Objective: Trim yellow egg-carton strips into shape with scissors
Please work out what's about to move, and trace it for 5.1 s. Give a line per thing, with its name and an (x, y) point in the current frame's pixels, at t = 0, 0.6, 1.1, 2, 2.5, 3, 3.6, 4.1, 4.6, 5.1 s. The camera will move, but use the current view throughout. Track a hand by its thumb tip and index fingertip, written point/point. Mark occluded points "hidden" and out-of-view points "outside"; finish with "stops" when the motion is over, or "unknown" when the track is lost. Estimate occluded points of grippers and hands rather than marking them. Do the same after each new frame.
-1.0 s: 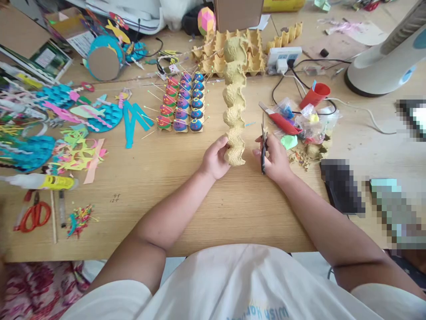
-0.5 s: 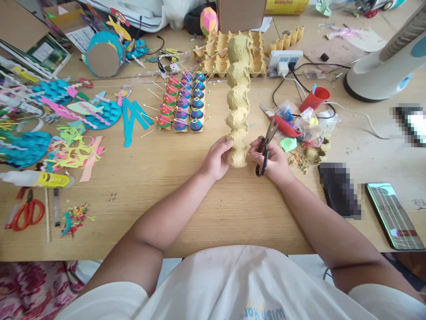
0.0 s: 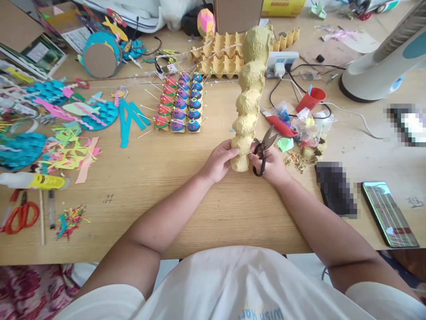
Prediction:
long yellow egg-carton strip: (249, 107) (240, 107) (225, 100) (219, 99) (217, 98) (221, 101) (226, 106) (230, 110) (236, 114) (234, 115)
black-handled scissors: (263, 148) (263, 147) (252, 145) (250, 147) (250, 147) (251, 147) (252, 147) (253, 146) stops
left hand: (239, 148)/(242, 147) (237, 144)/(239, 132) (227, 138)/(231, 127) (224, 137)/(226, 124) (224, 137)/(226, 124) (224, 136)/(227, 124) (227, 137)/(231, 123) (227, 138)/(232, 128) (230, 139)/(236, 134) (228, 137)/(237, 133)
right hand: (244, 157)/(250, 154) (245, 153)/(250, 150) (248, 154)/(254, 155) (248, 153)/(255, 158) (246, 153)/(257, 159) (245, 152)/(257, 158) (244, 154)/(250, 157) (245, 153)/(253, 156) (246, 151)/(256, 155) (246, 148)/(259, 154)

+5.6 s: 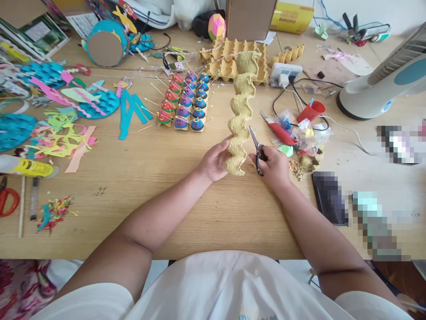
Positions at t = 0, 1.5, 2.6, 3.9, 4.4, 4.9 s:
long yellow egg-carton strip: (241, 117) (244, 118) (242, 121) (261, 129) (243, 128) hidden
black-handled scissors: (258, 148) (258, 148) (258, 147) (281, 144) (270, 147) (257, 153)
left hand: (228, 138)/(238, 133) (230, 139)/(239, 131) (230, 138)/(238, 135) (244, 148)/(254, 144) (237, 141)/(242, 138) unknown
right hand: (249, 151)/(264, 161) (250, 151)/(261, 158) (250, 150)/(263, 159) (256, 154)/(260, 153) (252, 151)/(255, 152) (246, 158)/(254, 152)

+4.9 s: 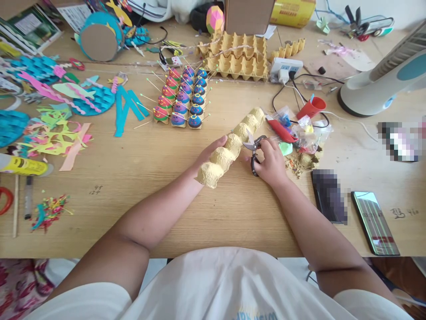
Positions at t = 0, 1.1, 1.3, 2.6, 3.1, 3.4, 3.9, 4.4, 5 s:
long yellow egg-carton strip: hidden (229, 147) (229, 147) (228, 144) (232, 140) (231, 137) (231, 139) (229, 136) (229, 136)
black-handled scissors: (256, 150) (248, 154) (249, 154) (252, 152) (258, 148) (250, 145) (244, 153) stops
right hand: (244, 155)/(253, 149) (241, 157)/(254, 158) (241, 158)/(256, 159) (246, 152)/(258, 158) (247, 151)/(256, 151) (243, 157)/(253, 154) (238, 164)/(247, 159) (238, 162)/(247, 154) (238, 158)/(249, 154)

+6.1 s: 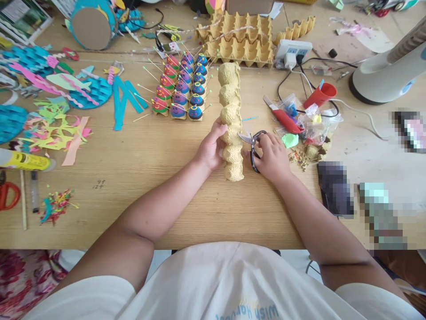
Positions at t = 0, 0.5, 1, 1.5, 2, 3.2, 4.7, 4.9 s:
long yellow egg-carton strip: (231, 125) (232, 126) (232, 126) (233, 127) (240, 129) stops
black-handled scissors: (252, 144) (246, 144) (248, 142) (259, 136) (254, 140) (255, 136) stops
left hand: (222, 121)/(227, 111) (228, 125)/(231, 116) (224, 122)/(226, 110) (226, 122)/(231, 114) (232, 130)/(236, 115) (233, 132)/(237, 114) (236, 133)/(239, 120) (236, 133)/(238, 123)
right hand: (246, 148)/(253, 144) (243, 153)/(250, 145) (248, 146)/(255, 148) (251, 145)/(258, 142) (250, 149)/(258, 146) (252, 142)/(261, 145) stops

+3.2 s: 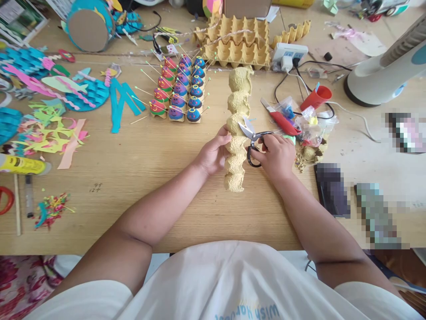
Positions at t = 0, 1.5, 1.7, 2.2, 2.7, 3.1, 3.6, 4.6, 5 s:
long yellow egg-carton strip: (237, 132) (238, 131) (238, 131) (237, 131) (237, 131) (240, 134) (248, 146) (231, 134) (230, 138)
black-handled scissors: (253, 138) (253, 137) (253, 137) (253, 137) (256, 137) (262, 138) (274, 135) (250, 147) (247, 148)
left hand: (231, 135)/(235, 116) (234, 136)/(237, 122) (234, 136)/(236, 125) (234, 135)/(235, 121) (233, 134)/(235, 125) (236, 134)/(239, 127) (245, 141)/(250, 139) (225, 126)/(233, 125) (224, 125)/(234, 125)
right hand: (250, 144)/(258, 146) (249, 146)/(256, 142) (251, 145)/(256, 144) (253, 144)/(258, 146) (255, 143)/(260, 148) (248, 144)/(251, 142) (253, 144)/(258, 144) (247, 155)/(253, 157) (246, 155)/(250, 156)

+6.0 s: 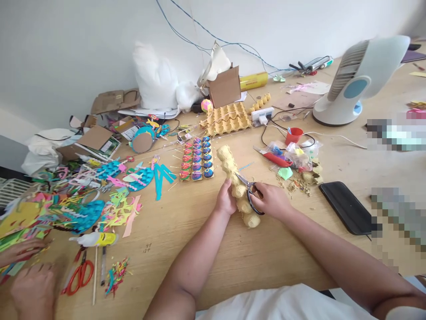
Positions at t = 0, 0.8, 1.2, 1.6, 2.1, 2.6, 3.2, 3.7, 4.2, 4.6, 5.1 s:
black-handled scissors: (248, 188) (249, 189) (249, 188) (250, 188) (251, 184) (251, 186) (250, 186) (250, 184) (268, 170) (255, 180) (249, 185)
right hand: (250, 194)/(254, 194) (250, 196)/(256, 199) (250, 196)/(256, 200) (251, 193)/(259, 198) (252, 194)/(258, 195) (250, 194)/(254, 190) (249, 194)/(254, 188) (252, 191)/(258, 192) (272, 169)/(257, 180) (251, 192)/(257, 188) (250, 194)/(254, 191)

